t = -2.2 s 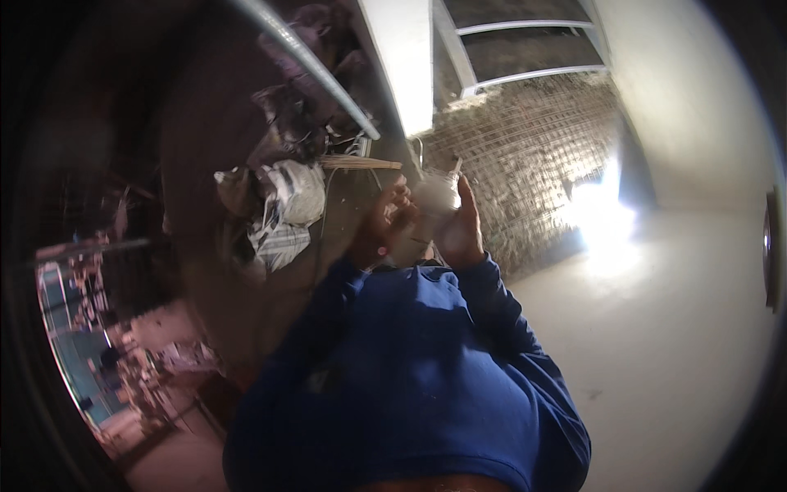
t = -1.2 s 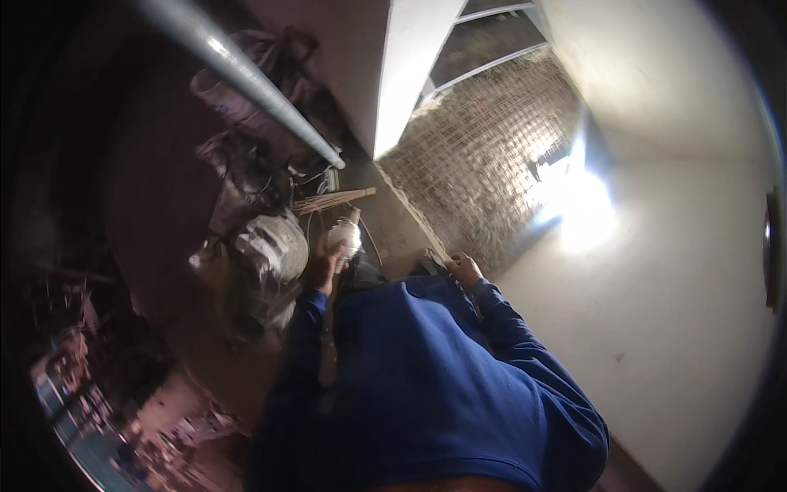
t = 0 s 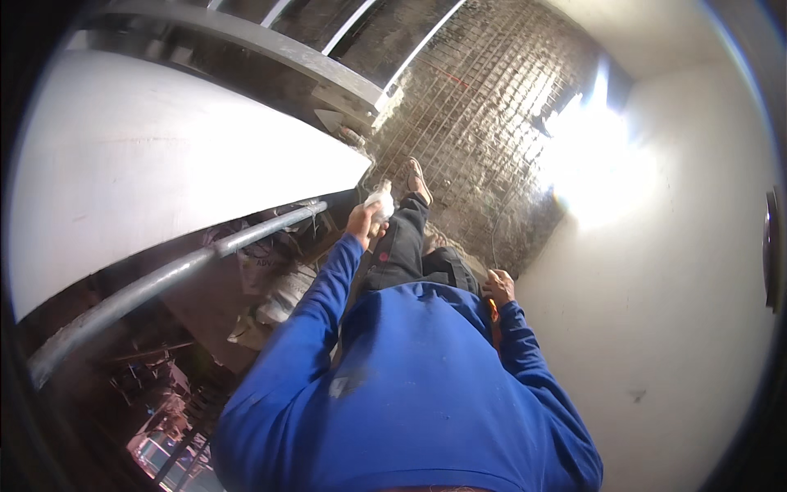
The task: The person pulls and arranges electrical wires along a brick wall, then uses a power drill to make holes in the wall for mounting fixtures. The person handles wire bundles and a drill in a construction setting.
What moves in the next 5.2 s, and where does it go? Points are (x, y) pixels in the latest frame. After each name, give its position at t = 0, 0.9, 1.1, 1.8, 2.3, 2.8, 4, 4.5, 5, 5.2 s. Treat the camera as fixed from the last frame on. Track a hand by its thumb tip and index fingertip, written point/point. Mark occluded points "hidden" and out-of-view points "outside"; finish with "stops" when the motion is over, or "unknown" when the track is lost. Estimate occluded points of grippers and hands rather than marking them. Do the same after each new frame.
small white plastic bottle: (380, 204) (324, 132) (329, 125) stops
gray corded hammer drill: hidden hidden hidden hidden (241, 239) (241, 239) (242, 236) (220, 252) (223, 268) (224, 270)
left hand: (379, 203)/(384, 204) (341, 124)/(316, 142) (368, 123)/(345, 130) (337, 301)/(338, 301) (302, 286)/(305, 283) (258, 228)/(264, 230) (222, 225)/(233, 220) (223, 244)/(228, 241) (217, 270)/(220, 264) (222, 272)/(225, 269)
right hand: (489, 271)/(488, 271) (498, 236)/(498, 241) (494, 227)/(494, 231) (274, 175)/(274, 143) (173, 283)/(161, 246) (196, 254)/(201, 225) (209, 248)/(223, 227) (222, 263)/(221, 239) (236, 279)/(254, 266) (239, 286)/(243, 270)

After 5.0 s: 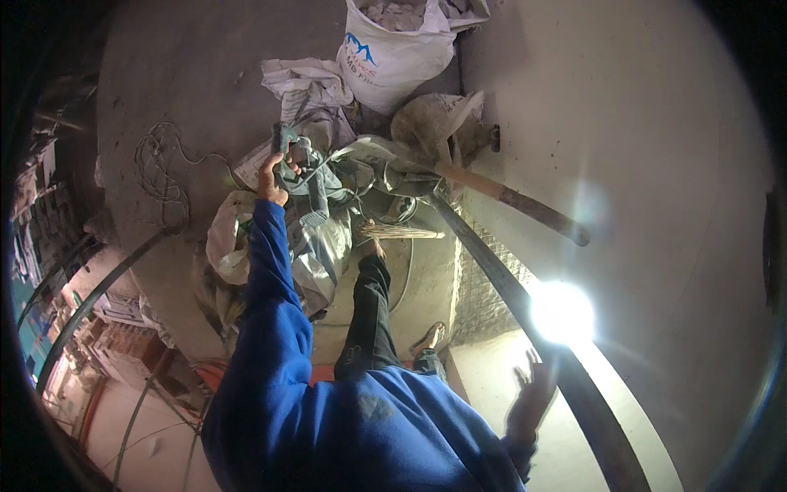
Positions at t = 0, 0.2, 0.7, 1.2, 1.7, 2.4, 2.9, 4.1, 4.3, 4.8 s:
gray corded hammer drill: (304, 170) (309, 180) (301, 215) (302, 210) (301, 214) (397, 353) (502, 413) (577, 318) (578, 314) (578, 300)
shovel with wooden shaft and D-handle: (472, 181) (472, 181) (461, 189) (524, 144) (458, 122) (513, 209) hidden hidden hidden hidden
left hand: (280, 154)/(286, 145) (287, 167)/(293, 163) (296, 209)/(301, 205) (303, 205)/(304, 200) (301, 213)/(305, 206) (387, 360)/(383, 349) (483, 434)/(479, 418) (561, 291)/(550, 295) (563, 290)/(553, 285) (556, 266)/(550, 266)
right hand: (516, 362)/(521, 349) (445, 323)/(457, 302) (479, 201)/(477, 182) (568, 171)/(556, 146) (506, 125)/(507, 112) (431, 398)/(427, 373) (484, 414)/(479, 397) (568, 333)/(569, 315) (570, 340)/(573, 320) (582, 333)/(583, 318)

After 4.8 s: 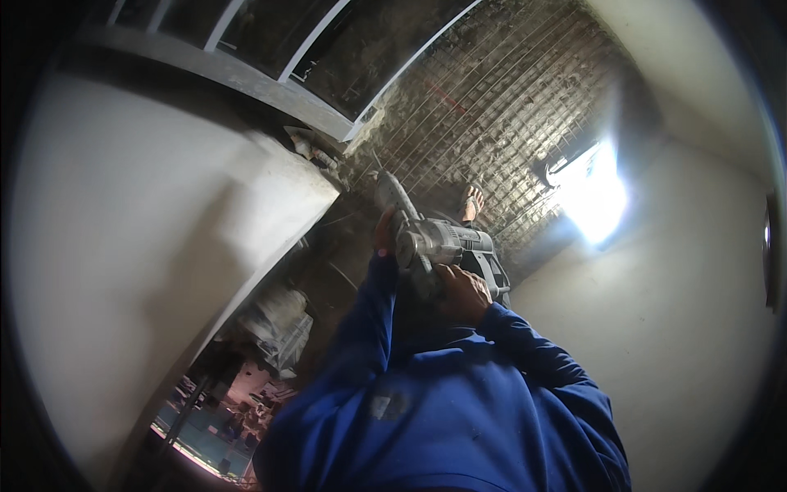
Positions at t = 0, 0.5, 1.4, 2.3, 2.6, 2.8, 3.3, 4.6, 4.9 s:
gray corded hammer drill: (424, 239) (406, 217) (404, 208) (403, 208) (403, 200) (403, 197) (409, 216) (404, 212) (400, 209)
left hand: (386, 210)/(400, 209) (386, 186)/(400, 192) (383, 183)/(401, 190) (385, 180)/(396, 186) (384, 173)/(391, 175) (384, 168)/(391, 172) (391, 191)/(401, 196) (387, 185)/(397, 190) (384, 180)/(396, 187)
right hand: (430, 298)/(436, 268) (418, 262)/(419, 245) (421, 251)/(420, 239) (422, 252)/(421, 236) (414, 241)/(416, 227) (414, 237)/(416, 219) (420, 255)/(426, 238) (410, 256)/(420, 239) (411, 251)/(415, 238)

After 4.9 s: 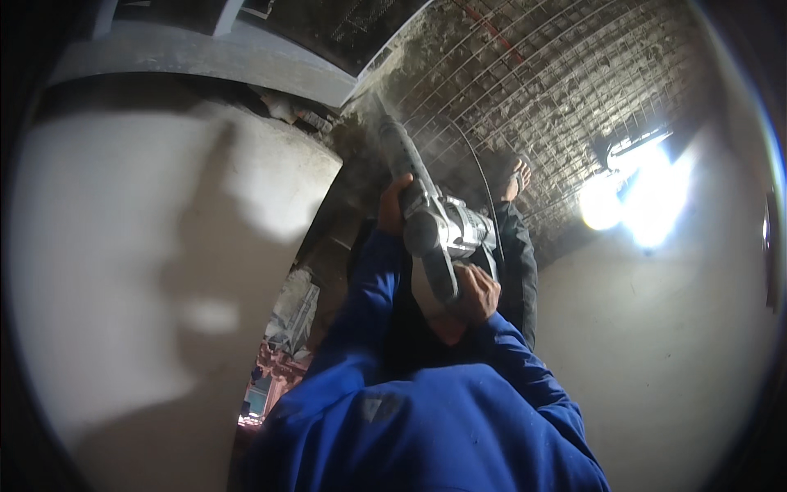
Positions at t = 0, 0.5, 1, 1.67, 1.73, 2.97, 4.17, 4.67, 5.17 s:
gray corded hammer drill: (432, 223) (400, 200) (455, 245) (464, 231) (463, 231) (430, 205) (477, 241) (469, 214) (475, 220)
left hand: (407, 175)/(424, 183) (361, 150)/(383, 153) (435, 196)/(454, 202) (430, 187)/(457, 192) (430, 182)/(456, 188) (394, 142)/(416, 152) (446, 178)/(469, 188) (442, 152)/(461, 163) (441, 156)/(465, 169)
right hand: (447, 286)/(453, 271) (400, 262)/(406, 241) (456, 313)/(468, 292) (476, 300)/(481, 282) (477, 296)/(482, 277) (431, 267)/(437, 252) (479, 310)/(493, 288) (476, 284)/(486, 269) (489, 292)/(497, 274)

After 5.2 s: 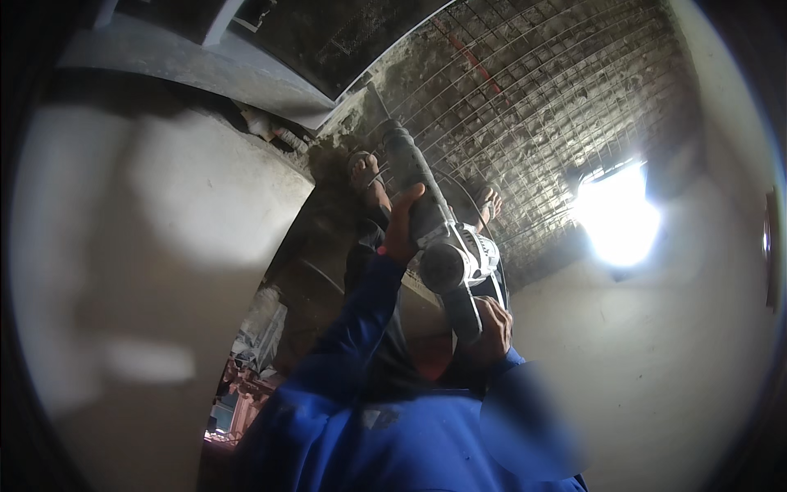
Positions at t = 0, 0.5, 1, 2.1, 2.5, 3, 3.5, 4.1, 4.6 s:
gray corded hammer drill: (446, 250) (452, 238) (448, 235) (456, 251) (458, 247) (442, 232) (431, 246) (413, 286) (418, 272)
left hand: (416, 186)/(438, 199) (428, 190)/(434, 182) (414, 174)/(427, 186) (427, 192)/(441, 202) (427, 187)/(442, 197) (415, 172)/(426, 183) (421, 188)/(427, 193) (386, 232)/(405, 241) (394, 218)/(409, 225)
right hand: (460, 319)/(467, 302) (468, 303)/(475, 294) (459, 301)/(468, 288) (470, 306)/(475, 298) (472, 301)/(478, 286) (451, 289)/(461, 275) (433, 309)/(445, 288) (424, 344)/(430, 328) (428, 329)/(435, 313)

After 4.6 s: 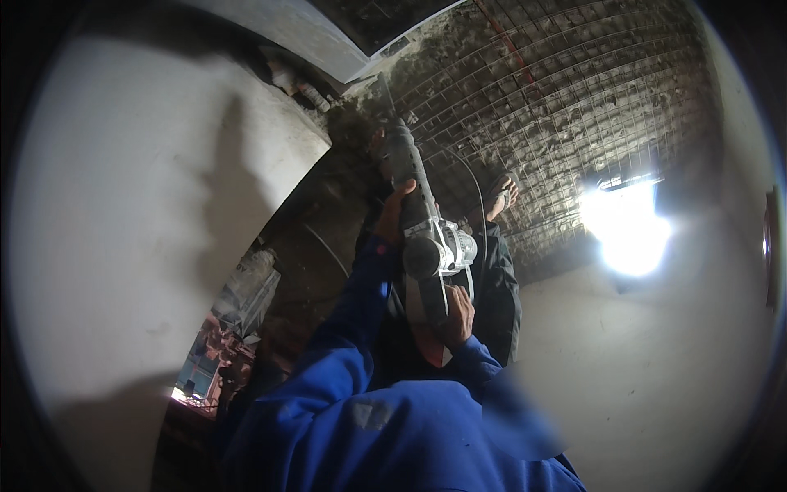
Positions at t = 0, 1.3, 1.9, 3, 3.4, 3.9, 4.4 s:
gray corded hammer drill: (429, 244) (425, 236) (408, 260) (416, 237) (403, 219) (404, 243) (402, 227)
left hand: (413, 183)/(427, 194) (410, 173)/(421, 185) (387, 200)/(402, 208) (387, 172)/(405, 178) (382, 165)/(396, 162) (379, 176)/(396, 186) (376, 169)/(393, 166)
right hand: (430, 306)/(440, 290) (418, 305)/(433, 286) (416, 319)/(423, 307) (422, 294)/(431, 282) (409, 291)/(422, 275) (413, 305)/(421, 294) (408, 290)/(420, 284)

